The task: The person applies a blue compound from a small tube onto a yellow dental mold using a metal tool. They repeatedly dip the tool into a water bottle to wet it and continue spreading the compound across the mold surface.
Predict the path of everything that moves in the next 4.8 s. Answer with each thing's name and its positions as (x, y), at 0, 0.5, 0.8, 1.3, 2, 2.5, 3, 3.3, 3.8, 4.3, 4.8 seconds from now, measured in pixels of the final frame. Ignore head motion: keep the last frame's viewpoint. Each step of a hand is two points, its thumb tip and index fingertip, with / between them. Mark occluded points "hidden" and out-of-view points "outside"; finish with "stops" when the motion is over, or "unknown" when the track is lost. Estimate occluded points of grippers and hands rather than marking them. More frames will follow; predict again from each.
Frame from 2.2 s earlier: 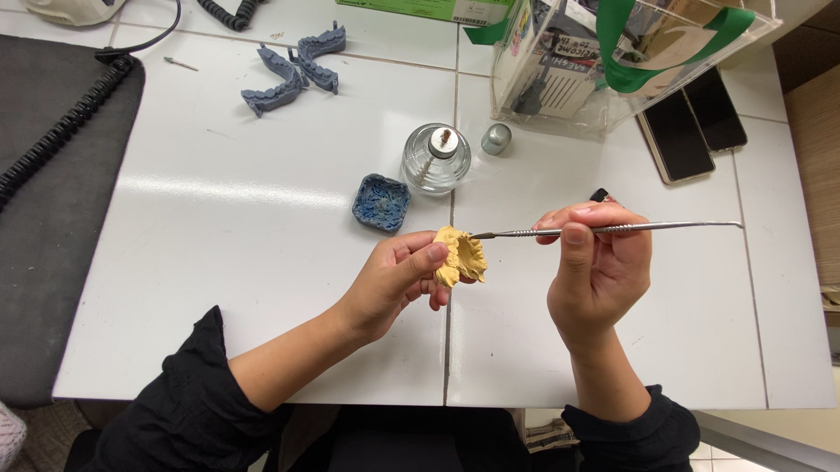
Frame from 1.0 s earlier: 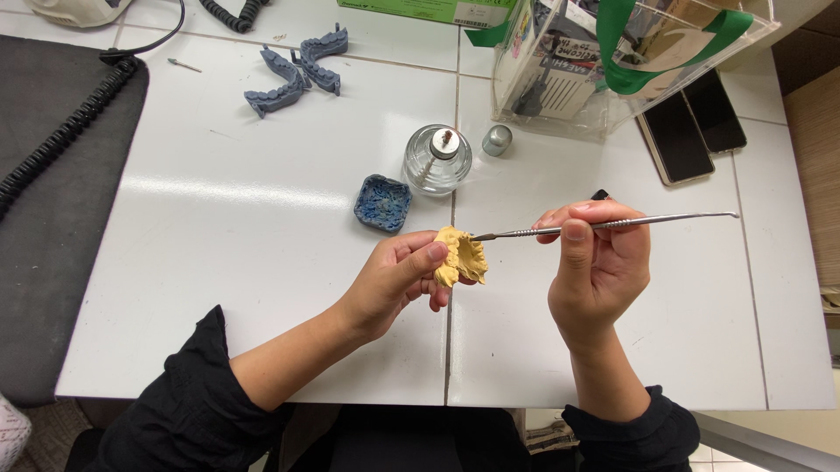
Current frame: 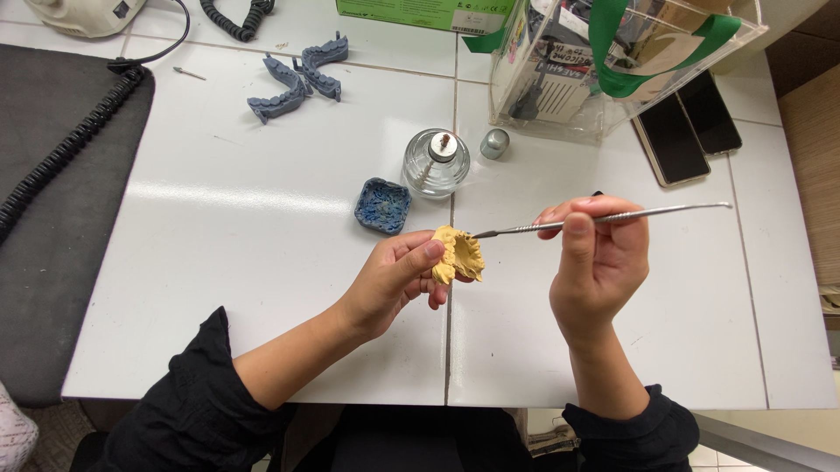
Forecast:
yellow dental mold: (457, 254) (425, 144) (412, 168) (434, 203) (444, 219) (447, 237) (459, 263) stops
metal dental spatula tool: (601, 219) (531, 105) (537, 134) (536, 140) (533, 142) (578, 202) (594, 241) (589, 246) stops
left hand: (437, 244)/(462, 256) (418, 154)/(433, 133) (417, 187)/(412, 138) (439, 221)/(442, 171) (454, 242)/(445, 189) (473, 267)/(454, 200) (478, 293)/(469, 229) stops
right hand: (576, 215)/(578, 214) (539, 93)/(532, 96) (531, 122)/(528, 134) (529, 129)/(527, 141) (522, 131)/(522, 142) (586, 202)/(585, 179) (578, 239)/(619, 182) (571, 244)/(604, 193) stops

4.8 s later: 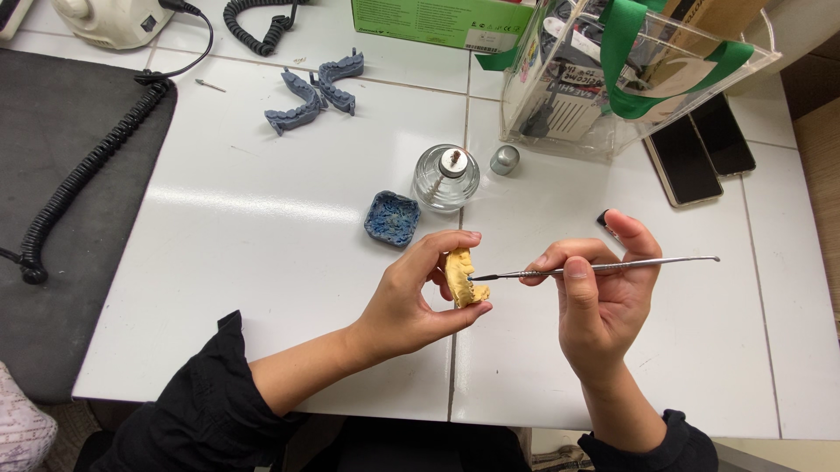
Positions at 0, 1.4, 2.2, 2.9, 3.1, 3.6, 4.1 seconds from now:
yellow dental mold: (463, 279) (464, 279) (442, 256) (399, 196) (410, 199) (419, 203) (426, 211)
metal dental spatula tool: (595, 267) (594, 268) (586, 204) (537, 183) (534, 185) stops
left hand: (485, 310)/(478, 240) (484, 310)/(477, 240) (468, 273)/(451, 203) (426, 210)/(390, 159) (435, 214)/(403, 163) (441, 222)/(410, 167) (449, 233)/(421, 173)
right hand: (577, 262)/(611, 215) (576, 261)/(607, 223) (598, 207)/(602, 189) (530, 185)/(530, 171) (527, 185)/(527, 173) stops

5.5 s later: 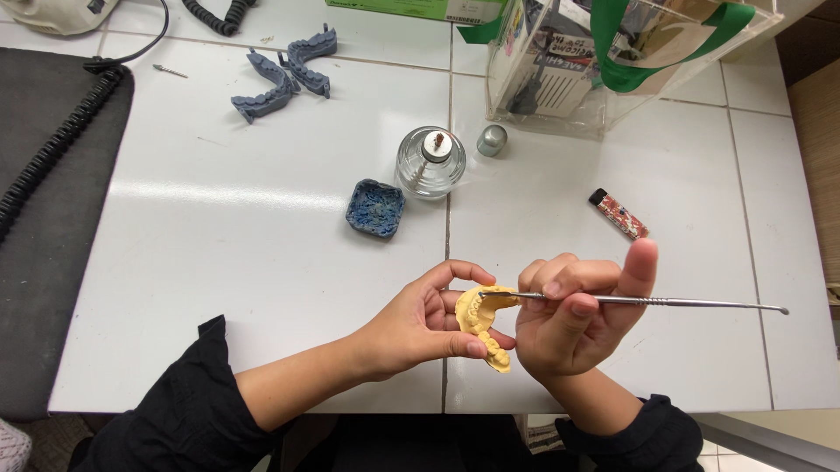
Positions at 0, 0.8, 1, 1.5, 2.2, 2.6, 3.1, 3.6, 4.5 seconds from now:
metal dental spatula tool: (633, 300) (631, 314) (627, 312) (624, 328) stops
right hand: (586, 305)/(649, 249) (565, 312)/(633, 259) (561, 311)/(623, 257) (554, 319)/(624, 273) (547, 315)/(608, 268) (551, 318)/(616, 274) (551, 318)/(614, 272) (556, 320)/(620, 274) (558, 316)/(617, 270)

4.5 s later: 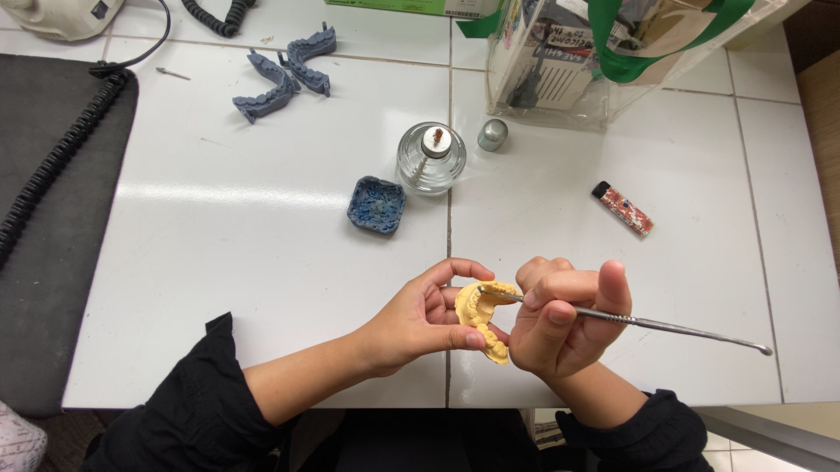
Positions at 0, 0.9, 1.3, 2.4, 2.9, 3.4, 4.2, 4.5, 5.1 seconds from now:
yellow dental mold: (482, 316) (480, 316) (410, 213) (432, 241) (441, 256) stops
metal dental spatula tool: (626, 319) (624, 320) (567, 192) (562, 188) (557, 222) (553, 227) (556, 227) stops
left hand: (481, 339)/(492, 281) (477, 340)/(490, 279) (433, 243)/(408, 174) (473, 267)/(427, 216) (462, 278)/(439, 242) (458, 281)/(440, 241) (454, 279)/(444, 236) stops
right hand: (561, 310)/(621, 262) (560, 311)/(618, 267) (562, 191)/(553, 174) (562, 183)/(560, 171) (530, 234)/(545, 214) (519, 237)/(540, 221) stops

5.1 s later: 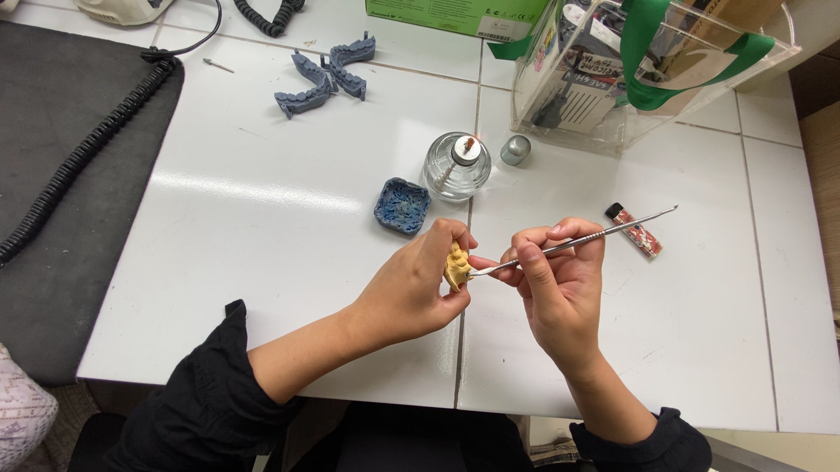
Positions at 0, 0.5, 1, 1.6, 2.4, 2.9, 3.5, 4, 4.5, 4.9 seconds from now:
yellow dental mold: (457, 266) (456, 265) (419, 212) (365, 142) (373, 160) (388, 170) (401, 180) (400, 181) (394, 176) (407, 178)
metal dental spatula tool: (572, 243) (571, 243) (584, 184) (546, 167) (564, 189) (514, 204) (516, 204) (519, 201) (545, 191) (573, 136)
left hand: (462, 286)/(461, 242) (460, 286)/(460, 241) (445, 234)/(416, 192) (377, 140)/(356, 121) (377, 159)/(361, 143) (396, 176)/(379, 154) (417, 192)/(396, 164) (416, 194)/(394, 166) (412, 189)/(389, 159) (432, 192)/(402, 159)
right hand: (529, 251)/(552, 235) (523, 250)/(546, 232) (560, 178)/(573, 170) (537, 163)/(531, 142) (546, 180)/(550, 168) (485, 210)/(503, 194) (489, 209)/(499, 198) (491, 205)/(501, 197) (522, 191)/(533, 185) (566, 135)/(569, 126)

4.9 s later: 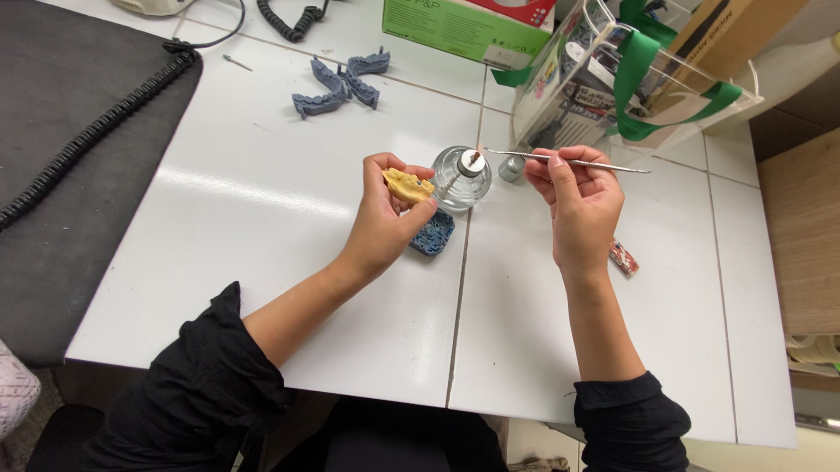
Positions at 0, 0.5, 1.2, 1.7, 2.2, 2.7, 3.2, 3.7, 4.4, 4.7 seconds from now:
yellow dental mold: (408, 186) (420, 200) (419, 186) (431, 200) (450, 244) (448, 243) (449, 245) (447, 244) (448, 244) hidden
metal dental spatula tool: (564, 160) (556, 160) (548, 162) (591, 193) (601, 263) (590, 277) stops
left hand: (432, 201)/(405, 168) (444, 216)/(418, 181) (438, 203)/(413, 162) (450, 226)/(425, 177) (466, 276)/(441, 223) stops
right hand: (558, 158)/(562, 151) (543, 158)/(548, 151) (533, 161)/(538, 152) (575, 190)/(582, 180) (565, 256)/(591, 256) (545, 266)/(578, 261) stops

